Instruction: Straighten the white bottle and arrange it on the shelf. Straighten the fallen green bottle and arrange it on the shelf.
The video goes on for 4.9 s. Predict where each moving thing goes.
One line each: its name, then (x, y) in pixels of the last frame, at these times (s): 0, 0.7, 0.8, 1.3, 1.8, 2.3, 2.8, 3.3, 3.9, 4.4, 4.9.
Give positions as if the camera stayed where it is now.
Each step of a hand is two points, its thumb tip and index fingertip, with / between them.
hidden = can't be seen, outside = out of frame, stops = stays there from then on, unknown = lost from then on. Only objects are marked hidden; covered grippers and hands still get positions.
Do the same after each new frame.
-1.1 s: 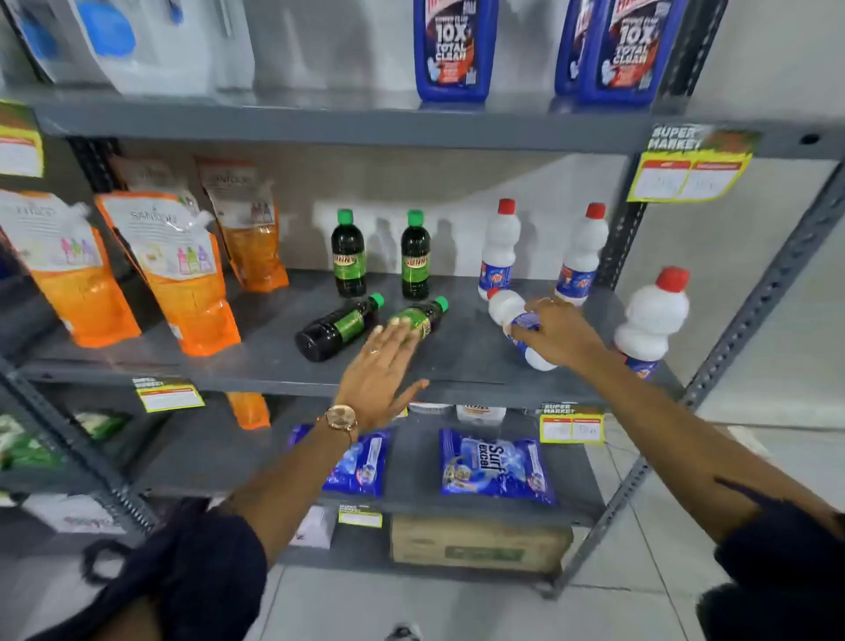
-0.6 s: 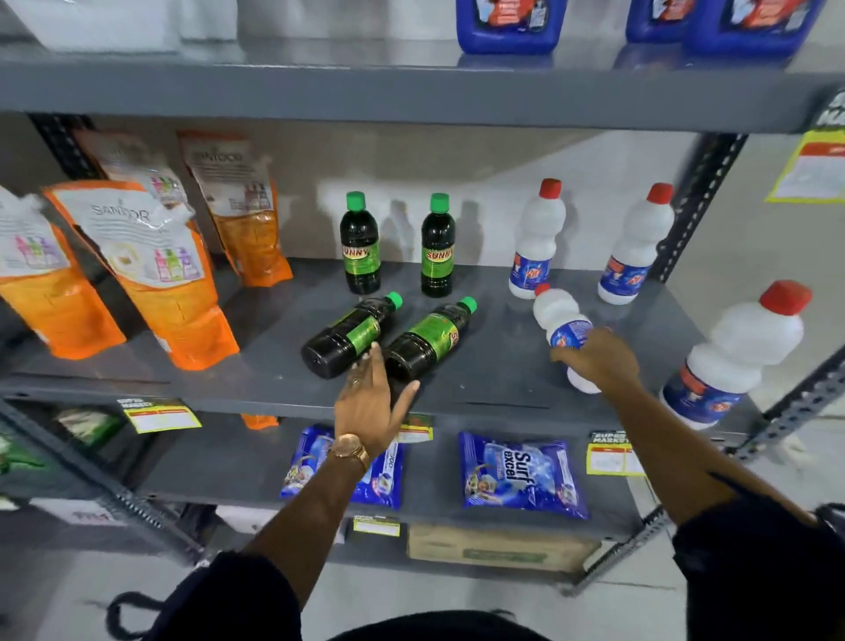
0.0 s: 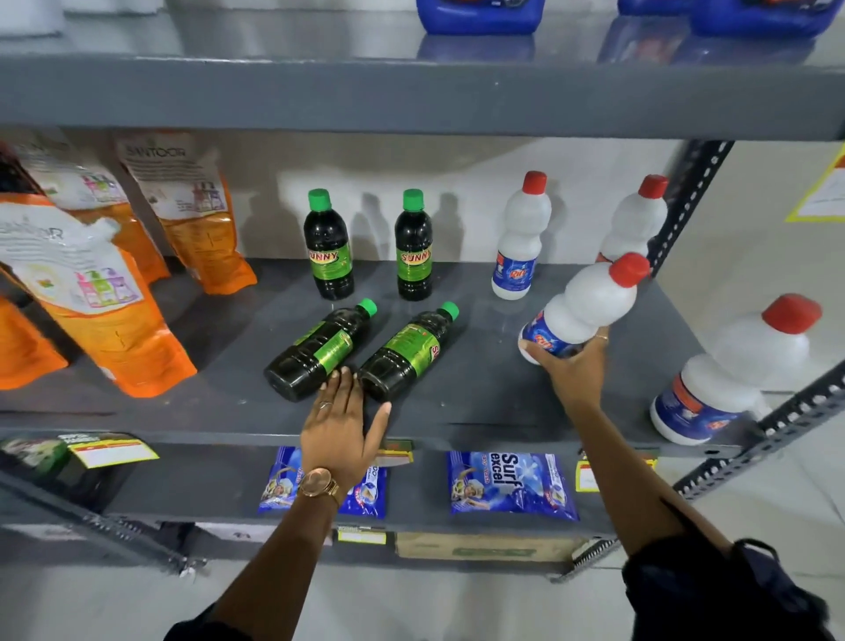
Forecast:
white bottle with red cap: (581, 311) (542, 291) (545, 289) (547, 295) (558, 341) (571, 366) stops
dark bottle with green cap and label: (409, 352) (409, 352) (409, 352) (409, 352) (409, 352) (409, 352) (409, 352) (412, 346) (414, 304) (410, 304) (414, 331)
left hand: (383, 401)/(353, 386) (380, 404)/(353, 389) (380, 406)/(353, 389) (376, 406)/(352, 389) (373, 408)/(348, 391) (377, 411)/(349, 391) (280, 396)/(279, 366) (257, 376)/(263, 357) (262, 379)/(263, 348) stops
right hand: (526, 343)/(577, 313) (495, 339)/(549, 312) (500, 336)/(552, 312) (508, 353)/(543, 330) (522, 415)/(549, 382) (536, 442)/(562, 403) (397, 441)/(428, 426) (387, 334)/(430, 352) (383, 339)/(425, 312) (373, 346)/(416, 324) (372, 375)/(413, 357)

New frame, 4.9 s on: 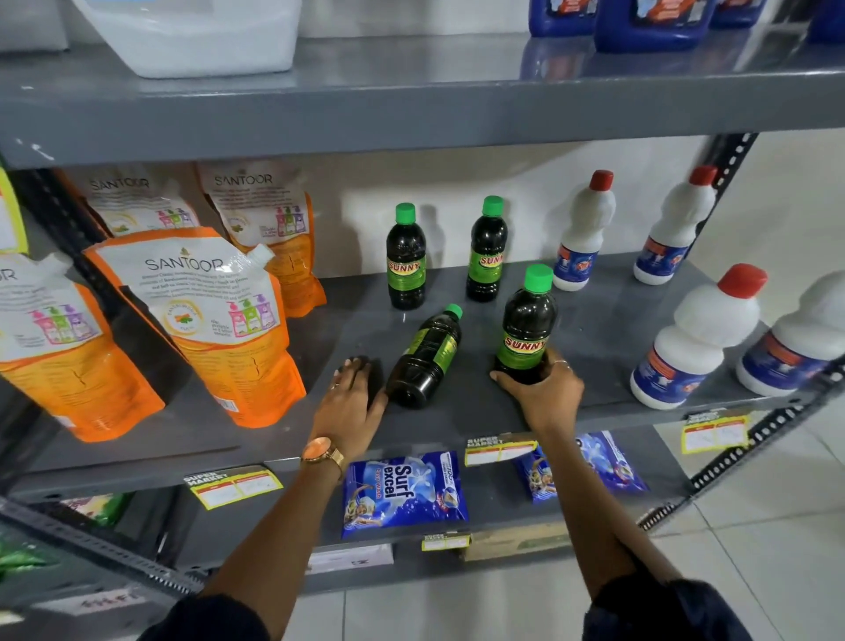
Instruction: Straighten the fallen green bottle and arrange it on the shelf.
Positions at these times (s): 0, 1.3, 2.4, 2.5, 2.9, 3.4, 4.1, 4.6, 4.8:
dark bottle with green cap and label: (526, 326) (556, 365) (556, 365) (556, 365) (556, 365) (556, 365) (554, 365) (540, 365) (543, 367)
dark bottle with green cap and label: (425, 357) (428, 355) (426, 314) (425, 314) (425, 315) (430, 354) (428, 372) (419, 374) (420, 378)
left hand: (382, 390)/(365, 363) (378, 394)/(368, 366) (374, 394)/(366, 357) (374, 393)/(366, 357) (374, 396)/(368, 357) (373, 394)/(366, 355) (453, 435)/(409, 383) (447, 435)/(409, 401) (452, 438)/(402, 389)
right hand: (493, 373)/(524, 351) (400, 345)/(432, 362) (406, 366)/(434, 327) (397, 362)/(439, 330) (392, 362)/(439, 331) (404, 409)/(440, 377) (510, 423)/(582, 379) (510, 426)/(548, 384) (525, 435)/(564, 382)

